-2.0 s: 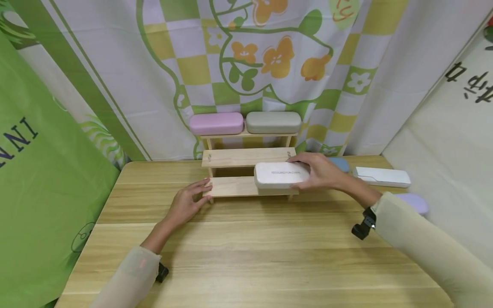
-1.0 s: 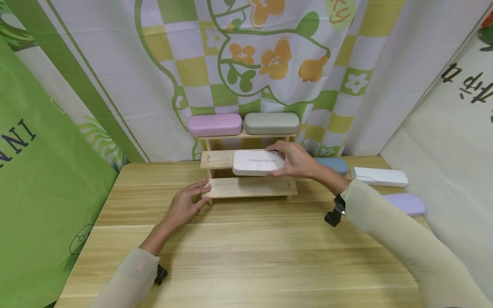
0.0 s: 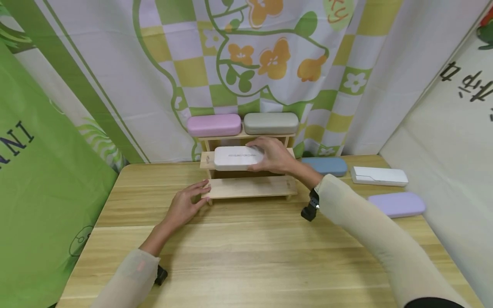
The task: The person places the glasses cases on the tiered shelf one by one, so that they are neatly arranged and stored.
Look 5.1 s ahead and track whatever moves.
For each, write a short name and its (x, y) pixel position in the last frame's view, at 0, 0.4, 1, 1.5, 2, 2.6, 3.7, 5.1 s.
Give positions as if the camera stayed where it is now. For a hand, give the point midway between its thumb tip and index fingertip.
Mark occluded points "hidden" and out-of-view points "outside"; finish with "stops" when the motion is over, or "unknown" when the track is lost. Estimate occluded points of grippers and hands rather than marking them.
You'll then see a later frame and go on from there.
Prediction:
white glasses case with printed text: (240, 157) (234, 157) (226, 156) (222, 156) stops
right hand: (250, 157) (244, 157) (235, 156) (231, 157) (228, 157) (228, 157) (248, 157) (294, 164)

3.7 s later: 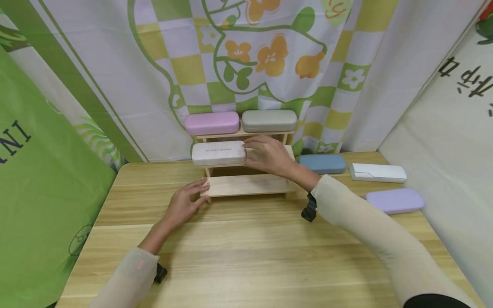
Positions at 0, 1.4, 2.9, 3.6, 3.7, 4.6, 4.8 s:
right hand: (247, 155) (293, 162) (321, 164) stops

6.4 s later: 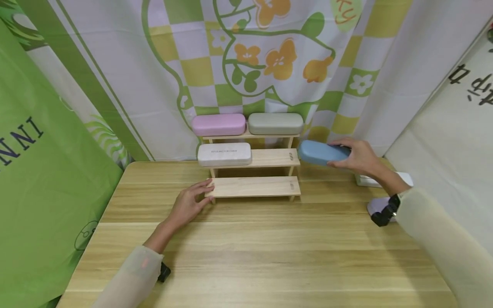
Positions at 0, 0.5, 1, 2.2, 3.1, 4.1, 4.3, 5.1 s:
blue glasses case: (324, 153) (313, 152) (301, 154) (282, 153) stops
right hand: (330, 154) (320, 153) (307, 154) (288, 154) (285, 155) (289, 156) (291, 155) (311, 161)

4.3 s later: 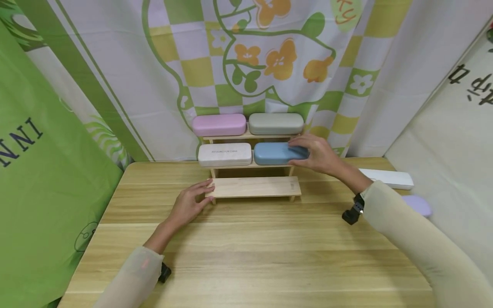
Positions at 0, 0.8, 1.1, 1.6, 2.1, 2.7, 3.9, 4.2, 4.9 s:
lavender glasses case: (416, 205) (416, 205) (416, 205) (416, 205) (416, 205) (416, 205) (399, 208) stops
right hand: (291, 155) (311, 161) (318, 164) (334, 169) (351, 177) (371, 188) (396, 203) (399, 205) (398, 207)

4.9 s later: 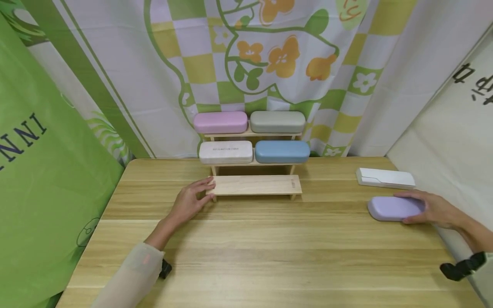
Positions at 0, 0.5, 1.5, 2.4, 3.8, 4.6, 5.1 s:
lavender glasses case: (399, 208) (395, 208) (371, 203) (347, 198) (299, 190) (266, 187) (249, 185)
left hand: (219, 190) (219, 191) (219, 191) (219, 191) (214, 188) (209, 180) (209, 180)
right hand: (399, 207) (395, 207) (373, 202) (347, 198) (300, 189) (268, 187) (252, 186)

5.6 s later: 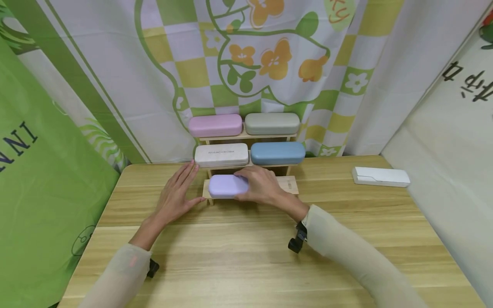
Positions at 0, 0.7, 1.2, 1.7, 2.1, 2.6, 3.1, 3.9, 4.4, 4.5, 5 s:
lavender glasses case: (234, 186) (225, 185) stops
right hand: (238, 185) (230, 185) (229, 186) (226, 186) (227, 186) (234, 186) (247, 186) (277, 187) (300, 179) (304, 177) (324, 174)

